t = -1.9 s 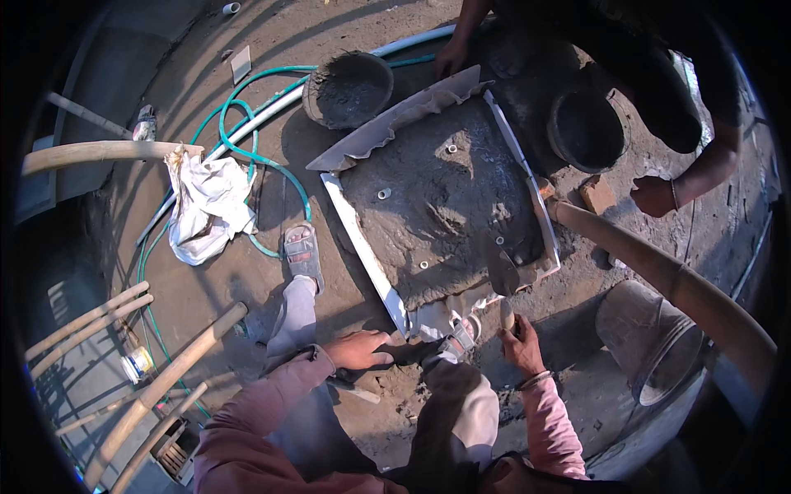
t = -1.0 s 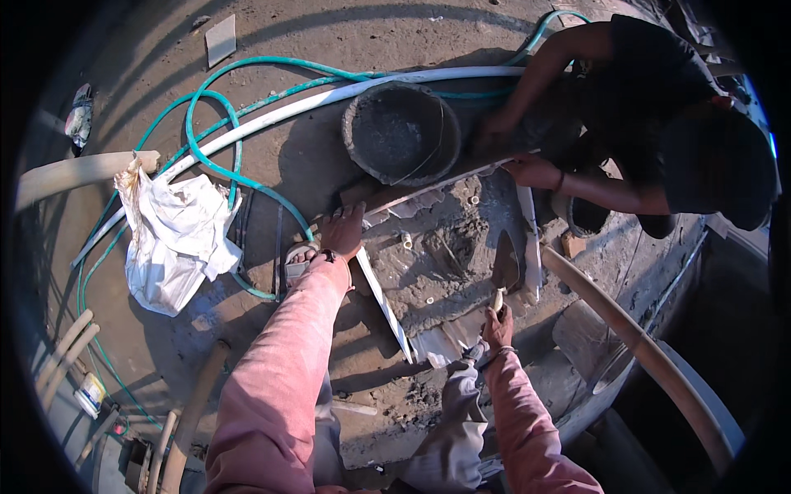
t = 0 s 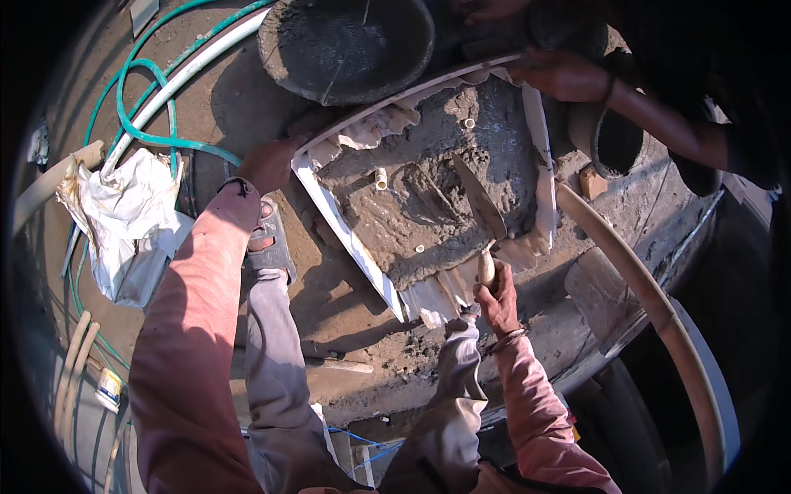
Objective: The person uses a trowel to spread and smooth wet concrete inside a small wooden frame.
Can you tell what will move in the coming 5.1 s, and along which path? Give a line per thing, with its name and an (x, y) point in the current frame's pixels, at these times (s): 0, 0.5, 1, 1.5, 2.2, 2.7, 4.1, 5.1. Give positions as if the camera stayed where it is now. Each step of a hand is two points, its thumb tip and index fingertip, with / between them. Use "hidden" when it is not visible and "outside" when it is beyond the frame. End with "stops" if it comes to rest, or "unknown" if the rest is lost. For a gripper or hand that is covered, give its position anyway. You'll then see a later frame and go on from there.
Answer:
steel trowel with wooden handle: (483, 212) (462, 186) (310, 69) (253, 67) (245, 72) stops
long pinkish-brown formwork panel: (405, 95) (405, 91) (405, 93) (387, 106) (391, 105) (399, 101) (400, 98) (392, 97)
left hand: (287, 160)/(305, 135) (285, 166)/(305, 138) (294, 164)/(287, 149) (314, 157)/(301, 154) (306, 159)/(305, 149) (307, 164)/(307, 157) (304, 161)/(302, 153) (295, 155)/(292, 143)
right hand: (477, 288)/(488, 264) (462, 257)/(473, 227) (380, 137)/(372, 105) (316, 51)/(301, 35) (303, 137)/(324, 118) (309, 136)/(331, 115) (306, 133)/(331, 105) (466, 205)/(468, 197)

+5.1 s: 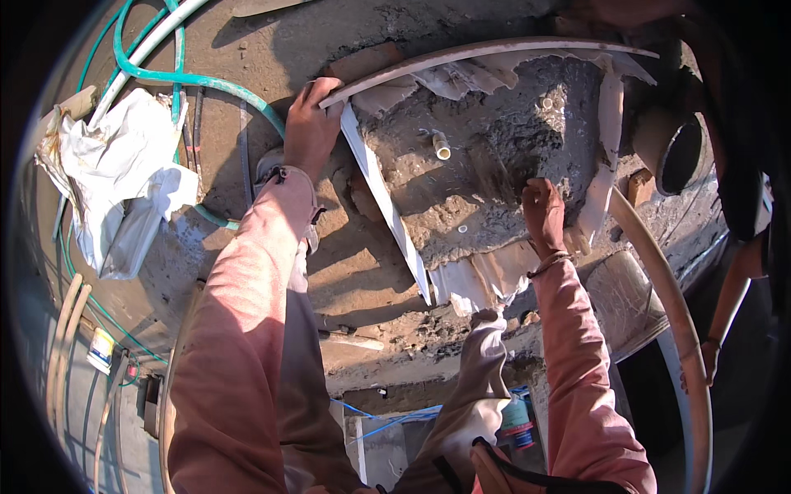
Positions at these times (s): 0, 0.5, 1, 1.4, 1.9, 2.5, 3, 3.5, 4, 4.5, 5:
steel trowel with wooden handle: (272, 5) (272, 5) (272, 5) (272, 5) outside (518, 69) (556, 123) (484, 123) (464, 120) (452, 122) (535, 116)
long pinkish-brown formwork panel: (482, 51) (489, 40) (524, 41) (513, 50) (502, 46) (514, 56) (488, 47) (487, 49) (475, 49) stops
left hand: (341, 99)/(339, 84) (373, 85)/(385, 55) (371, 88)/(389, 54) (364, 107)/(389, 77) (393, 109)/(406, 87) (374, 110)/(404, 79) (351, 93)/(376, 68) (365, 95)/(387, 65) (357, 93)/(376, 71) (366, 93)/(365, 74) (364, 86)/(372, 69)
right hand: (529, 190)/(532, 181) (492, 247)/(488, 237) (467, 279)/(466, 273) (422, 10)/outside outside (522, 196)/(543, 153) (527, 165)/(534, 152) (482, 162)/(480, 155) (473, 179)/(470, 152) (475, 175)/(467, 155) (545, 151)/(538, 128)

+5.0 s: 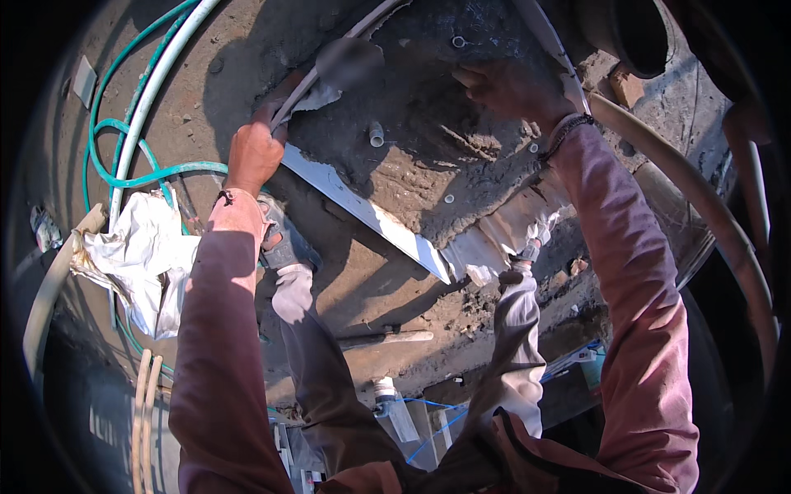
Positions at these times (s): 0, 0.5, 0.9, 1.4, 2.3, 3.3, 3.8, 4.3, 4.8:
steel trowel with wooden handle: (433, 64) (486, 10) (523, 10) (530, 71) (539, 99) (546, 117) (576, 94) (588, 131) (561, 128)
long pinkish-brown formwork panel: (352, 35) (362, 26) (357, 25) (367, 19) (342, 28) (338, 23) (339, 18) (332, 25) (339, 10)
left hand: (279, 122)/(281, 105) (279, 125)/(279, 106) (275, 128)/(275, 110) (275, 127)/(274, 110) (272, 136)/(262, 134) (266, 131)/(263, 116) (266, 129)/(262, 114) (263, 133)/(255, 125) (266, 126)/(262, 112)
right hand: (472, 91)/(458, 72) (527, 36)/(512, 21) (537, 52)/(529, 34) (525, 109)/(533, 109) (548, 168)/(554, 137) (582, 175)/(567, 144) (590, 152)/(583, 126) (595, 183)/(590, 163) (584, 187)/(577, 167)

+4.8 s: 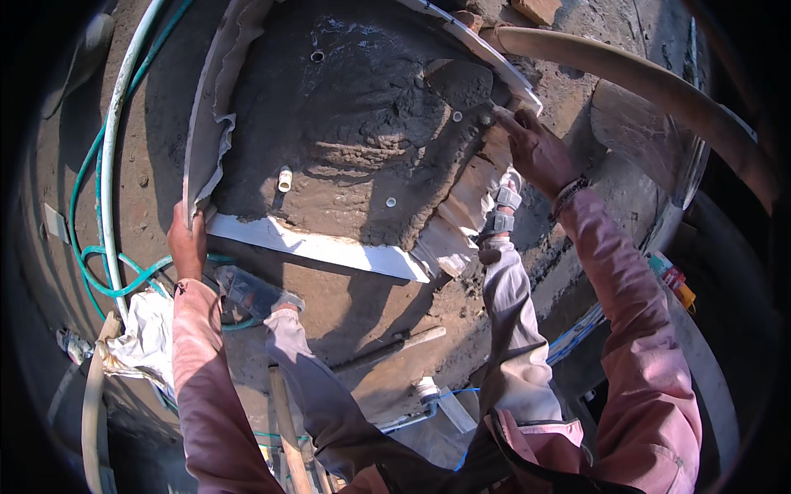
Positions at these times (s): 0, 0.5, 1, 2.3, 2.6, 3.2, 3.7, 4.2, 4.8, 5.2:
steel trowel with wooden handle: (467, 84) (416, 74) (467, 142) (453, 142) (469, 173) (489, 155) (489, 144) (512, 117) (526, 113) (443, 105)
long pinkish-brown formwork panel: (210, 84) (207, 86) (208, 94) (209, 106) (206, 103) (207, 102) (203, 104) (202, 106) (200, 108) (207, 111)
right hand: (521, 137)/(504, 117) (475, 124)/(453, 97) (509, 198)/(493, 173) (503, 191)/(482, 161) (506, 213)/(493, 191) (503, 206)/(502, 191) (501, 207)/(502, 184) (546, 160)/(533, 137) (547, 166)/(539, 140) (467, 152)/(459, 124)

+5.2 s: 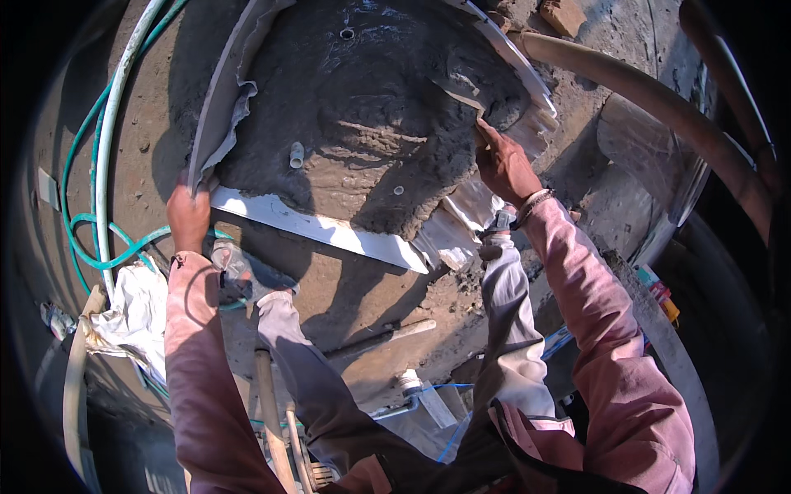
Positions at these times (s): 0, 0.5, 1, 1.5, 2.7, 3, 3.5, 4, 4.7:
steel trowel with wooden handle: (465, 99) (474, 175) (504, 169) (539, 127) (517, 118) (535, 127) (549, 128) (547, 149) (537, 157)
long pinkish-brown formwork panel: (221, 77) (223, 78) (217, 78) (219, 75) (234, 46) stops
left hand: (202, 184)/(195, 174) (202, 183)/(196, 171) (199, 189)/(191, 182) (201, 187)/(193, 177) (305, 269)/(267, 249) (492, 272)/(483, 251) (460, 121)/(466, 112) (453, 116)/(457, 106) (428, 157)/(438, 147)
right hand: (483, 147)/(478, 119) (494, 225)/(491, 199) (523, 205)/(521, 192) (550, 155)/(550, 153) (541, 172)/(534, 150) (558, 172)/(551, 151) (554, 178)/(548, 157) (542, 200)/(541, 178) (533, 198)/(537, 174)

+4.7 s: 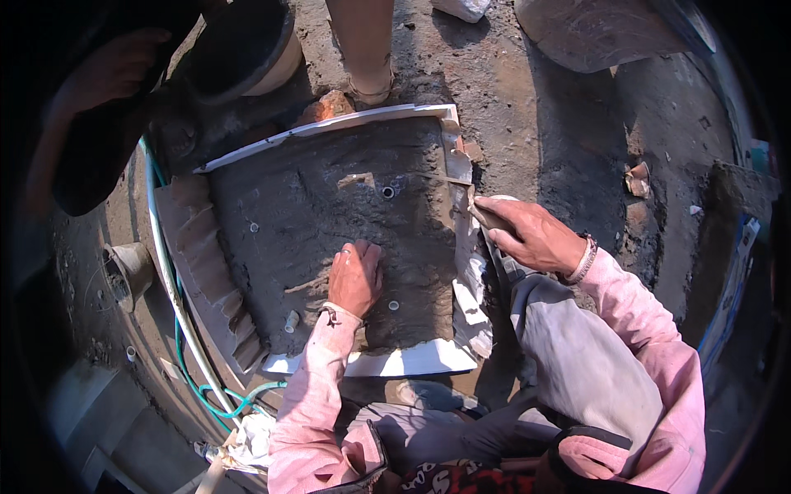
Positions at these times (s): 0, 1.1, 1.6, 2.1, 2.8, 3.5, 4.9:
steel trowel with wooden handle: (457, 184) (371, 150) (327, 181) (360, 178) (415, 245) (417, 267) (421, 276)
left hand: (377, 270)/(378, 254) (447, 353)/(456, 336) (462, 354)/(468, 331) (481, 354)/(481, 343) (487, 384)/(493, 371) (403, 352)/(396, 332) (402, 296)/(402, 295)
right hand: (494, 233)/(481, 199) (399, 167)/(393, 152) (375, 195)/(360, 178) (408, 189)/(388, 178) (475, 257)/(458, 245) (468, 249)/(447, 247) (477, 261)/(456, 258)

